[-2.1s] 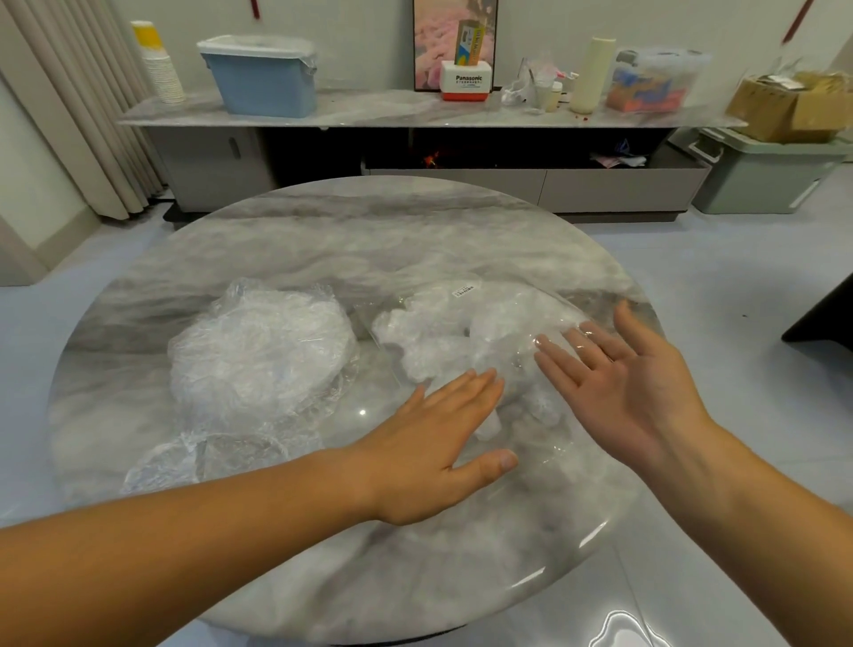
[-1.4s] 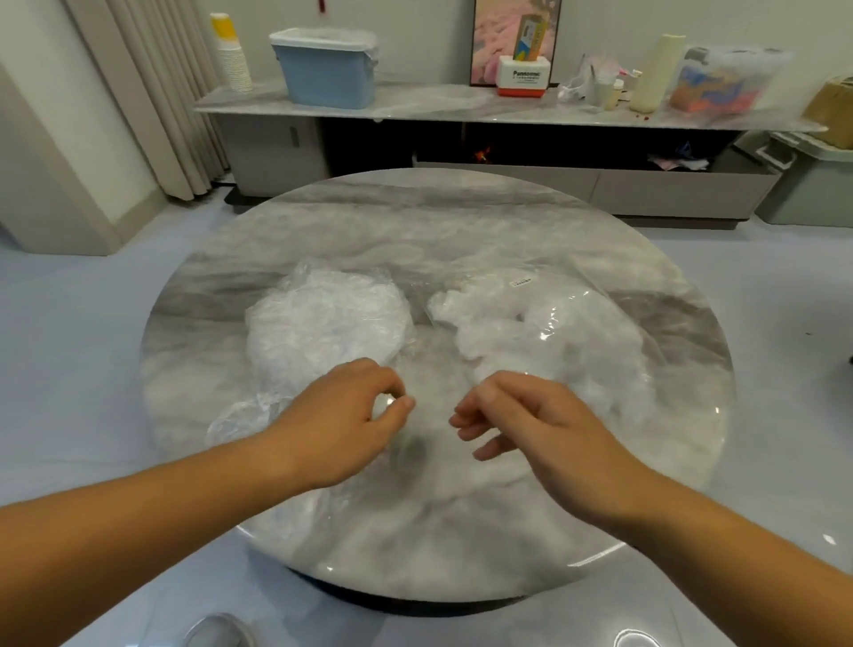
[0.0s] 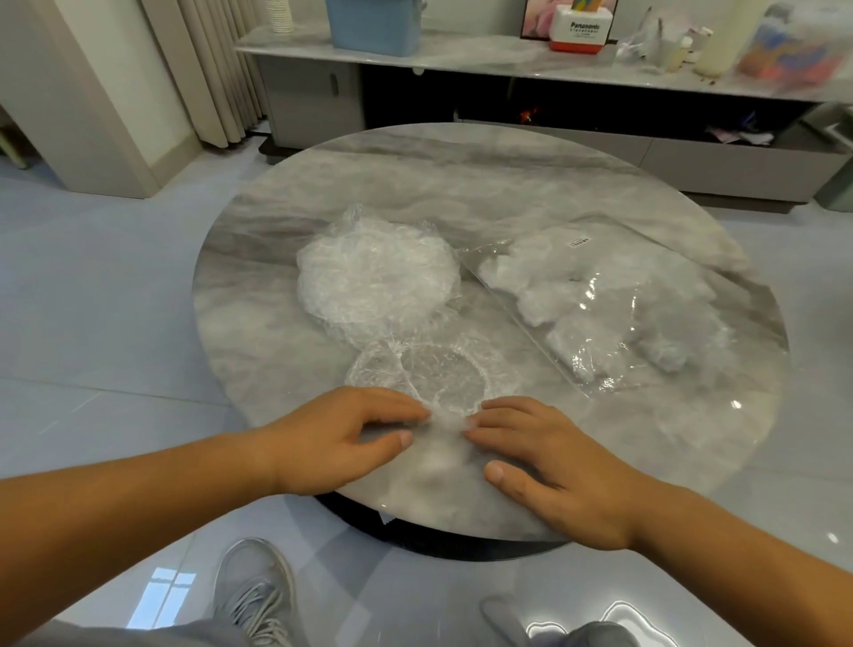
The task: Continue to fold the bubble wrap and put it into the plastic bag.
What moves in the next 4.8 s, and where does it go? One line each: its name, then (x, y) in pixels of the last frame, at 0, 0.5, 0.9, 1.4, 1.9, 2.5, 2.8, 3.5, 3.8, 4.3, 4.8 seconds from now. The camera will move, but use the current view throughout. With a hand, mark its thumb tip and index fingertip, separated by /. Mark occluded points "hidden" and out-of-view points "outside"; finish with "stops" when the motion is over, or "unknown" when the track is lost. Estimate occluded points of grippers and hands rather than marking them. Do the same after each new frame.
clear crinkled plastic wrap piece: (433, 390) (429, 392) (429, 396) (459, 439) (432, 442) (424, 441) (434, 430) (453, 462) (450, 467) (469, 419) (485, 398)
left hand: (414, 434)/(432, 413) (412, 409)/(392, 402) (426, 427)/(391, 339) (438, 457)/(427, 352) (428, 471)/(425, 364) (424, 426)/(389, 424) (452, 418)/(440, 407) (434, 423)/(449, 419) (473, 426)/(458, 392) (469, 421)/(457, 414) (486, 395)/(500, 375)
right hand: (486, 463)/(457, 435) (459, 415)/(445, 415) (441, 376)/(435, 389) (485, 336)/(459, 380) (465, 504)/(450, 452) (452, 497)/(438, 455) (447, 502)/(433, 469) (477, 492)/(464, 478) (477, 518)/(472, 494) (526, 429)/(507, 406) (564, 350)/(515, 369)

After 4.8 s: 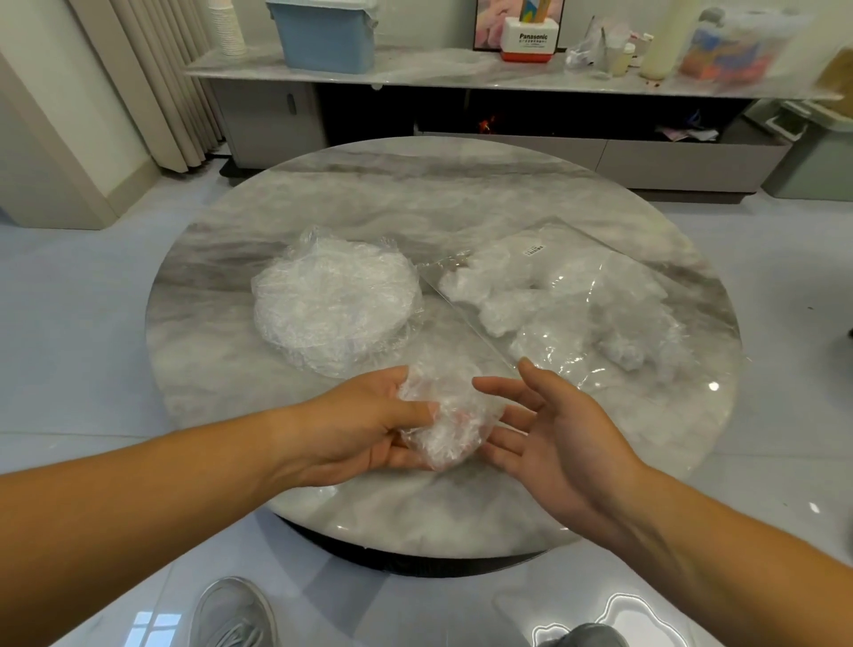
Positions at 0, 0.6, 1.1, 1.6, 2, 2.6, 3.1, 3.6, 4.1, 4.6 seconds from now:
clear crinkled plastic wrap piece: (449, 414) (419, 431) (414, 429) (496, 380) (723, 337) (638, 330) (573, 303) (537, 288) hidden hidden
clear plastic bag of folded wraps: (562, 304) (562, 304) (562, 304) (562, 304) (562, 304) (554, 299) (534, 293) (521, 303) stops
left hand: (444, 414)/(459, 391) (420, 384)/(461, 425) (433, 417)/(443, 414) (491, 378)/(505, 345) (609, 337)/(619, 337) (615, 396)/(569, 329) (603, 406)/(578, 330) (580, 416)/(569, 345) (565, 418)/(556, 350) (553, 419)/(546, 350)
right hand: (517, 362)/(472, 385) (463, 491)/(435, 428) (457, 498)/(430, 440) (550, 362)/(500, 380) (847, 273)/(729, 324) (740, 300)/(654, 327) (683, 251)/(578, 290) (670, 221)/(563, 262) (643, 250)/(586, 280) (637, 237)/(568, 266)

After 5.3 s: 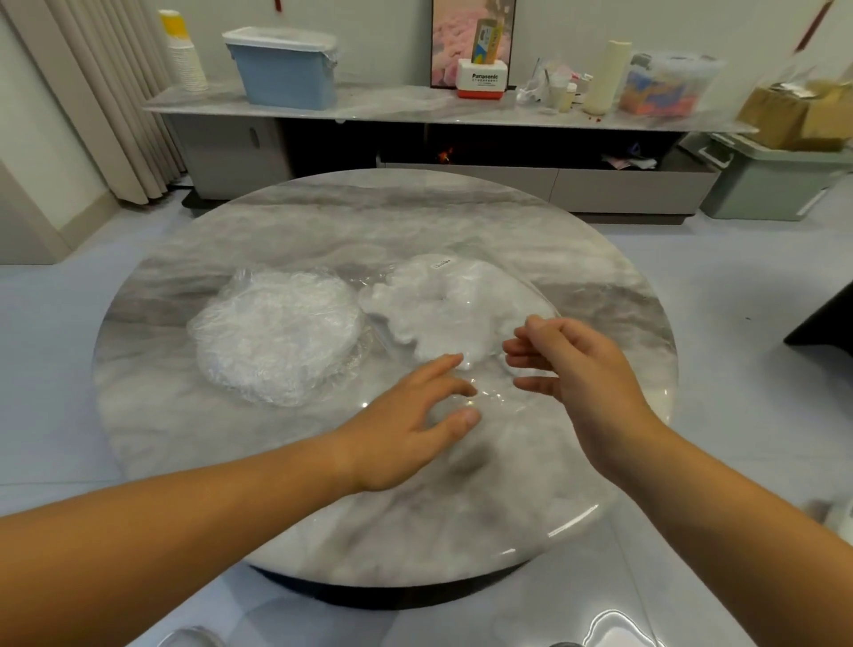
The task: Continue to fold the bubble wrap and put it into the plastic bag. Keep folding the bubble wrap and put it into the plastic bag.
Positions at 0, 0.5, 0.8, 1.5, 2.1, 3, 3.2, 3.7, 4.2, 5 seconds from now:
clear crinkled plastic wrap piece: hidden hidden (283, 341) (320, 376) (391, 407) (418, 429) (415, 432) (407, 432) (423, 452) (396, 462)
clear plastic bag of folded wraps: (460, 323) (495, 307) stops
left hand: (475, 410)/(481, 388) (294, 383)/(289, 384) (280, 377)/(283, 342) (307, 439)/(316, 388) (341, 424)/(339, 369) (393, 463)/(380, 463) (381, 446)/(366, 447) (391, 441)/(360, 375) (388, 447)/(369, 352) (408, 440)/(387, 389)
right hand: (530, 320)/(514, 337) (342, 439)/(362, 413) (387, 410)/(433, 412) (360, 446)/(352, 412) (438, 475)/(423, 465) (451, 458)/(454, 478) (441, 463)/(434, 475) (425, 389)/(427, 424) (434, 369)/(423, 411) (418, 541)/(406, 475)

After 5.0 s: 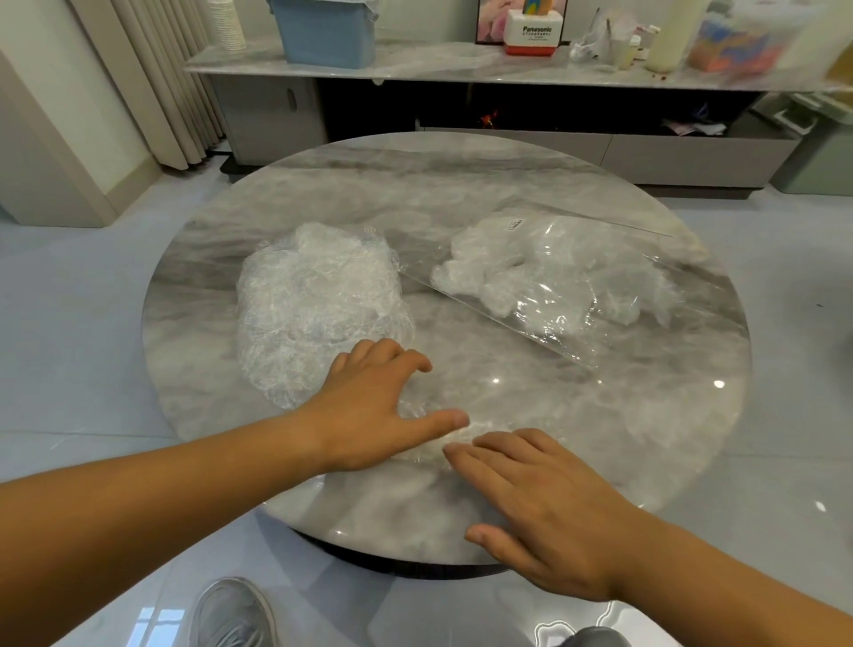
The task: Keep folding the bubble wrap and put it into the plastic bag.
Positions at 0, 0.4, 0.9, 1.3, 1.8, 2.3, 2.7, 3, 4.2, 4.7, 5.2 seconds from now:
clear crinkled plastic wrap piece: (446, 438) (432, 444) (429, 438) (465, 450) (469, 450) (485, 447) (484, 454) (482, 459) (479, 439) (472, 399) (579, 324)
left hand: (463, 416)/(436, 362) (412, 425)/(382, 410) (424, 418)/(395, 411) (444, 430)/(462, 422) (444, 423)/(464, 408) (450, 444)/(471, 410) (493, 427)/(482, 390) (488, 444)/(473, 422) (461, 381)/(485, 409) (479, 390)/(475, 364) (558, 305)/(550, 304)
right hand: (469, 520)/(455, 452) (471, 523)/(462, 480) (435, 512)/(433, 474) (487, 491)/(476, 470) (487, 533)/(461, 476) (504, 515)/(491, 471) (509, 511)/(510, 488) (523, 520)/(507, 483) (511, 492)/(492, 403) (543, 405)/(501, 401) (679, 288)/(615, 321)

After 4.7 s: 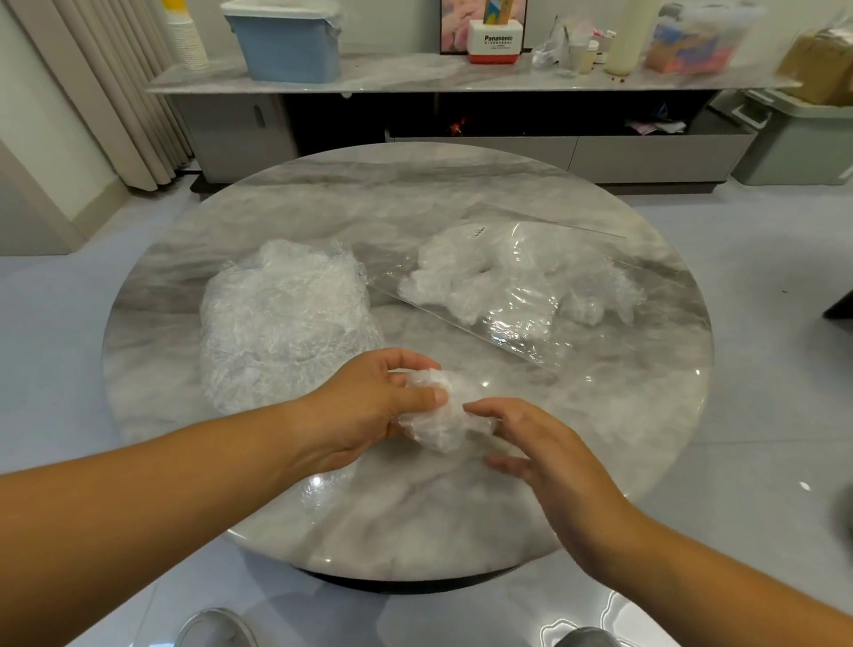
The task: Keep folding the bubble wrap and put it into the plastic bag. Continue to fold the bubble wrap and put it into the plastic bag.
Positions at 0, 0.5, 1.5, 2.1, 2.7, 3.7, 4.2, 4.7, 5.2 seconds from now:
clear crinkled plastic wrap piece: (437, 411) (535, 330) (583, 300) (523, 298) hidden hidden hidden hidden hidden
clear crinkled plastic wrap piece: hidden hidden hidden hidden hidden hidden (291, 368) (314, 376) (370, 436)
clear plastic bag of folded wraps: (520, 284) (520, 284) (505, 282) (505, 318) (506, 325) (512, 301) stops
left hand: (443, 401)/(440, 374) (513, 313)/(508, 311) (579, 367)/(541, 302) (567, 406)/(548, 329) (540, 423)/(534, 353) (392, 366)/(388, 331) (293, 433)/(316, 410) (308, 424)/(321, 372) (353, 538)/(384, 470)
right hand: (500, 414)/(461, 412) (625, 290)/(567, 326) (665, 268)/(602, 305) (658, 223)/(551, 257) (648, 247)/(588, 278) (435, 358)/(426, 336) (376, 421)/(390, 377) (356, 437)/(359, 401) (416, 500)/(411, 495)

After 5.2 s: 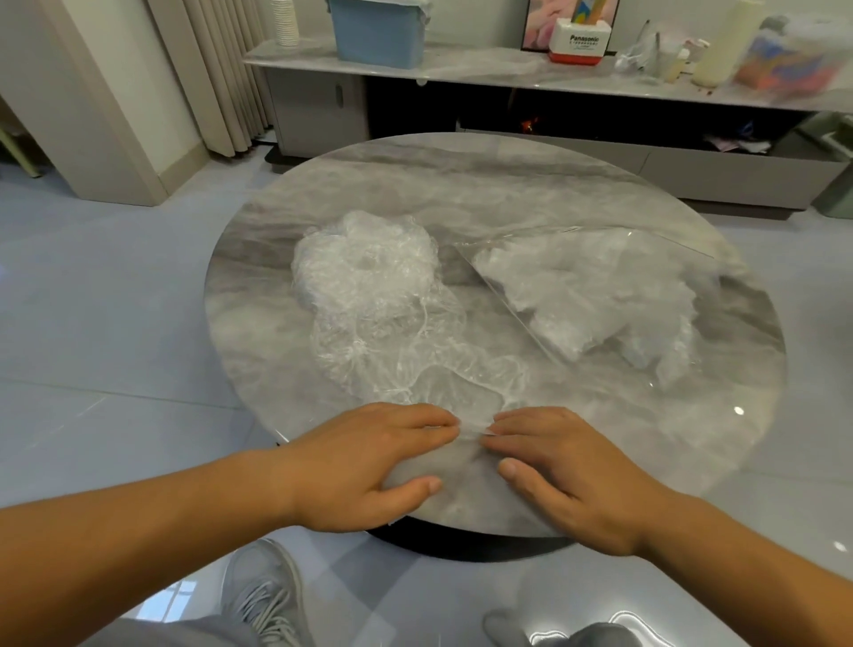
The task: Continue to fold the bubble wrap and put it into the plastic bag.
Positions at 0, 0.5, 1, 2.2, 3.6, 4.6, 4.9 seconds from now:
clear crinkled plastic wrap piece: (456, 394) (481, 400) (463, 392) (487, 430) (482, 434) (493, 451) (507, 386)
left hand: (437, 478)/(461, 428) (446, 412)/(447, 417) (442, 406)/(426, 383) (449, 406)/(436, 344) (470, 412)/(478, 416) (506, 446)/(492, 425) (506, 396)/(493, 386)
right hand: (500, 454)/(482, 456) (524, 424)/(513, 449) (489, 379)/(478, 376) (485, 378)/(485, 402) (491, 486)/(479, 458) (527, 528)/(513, 487) (563, 426)/(542, 407)

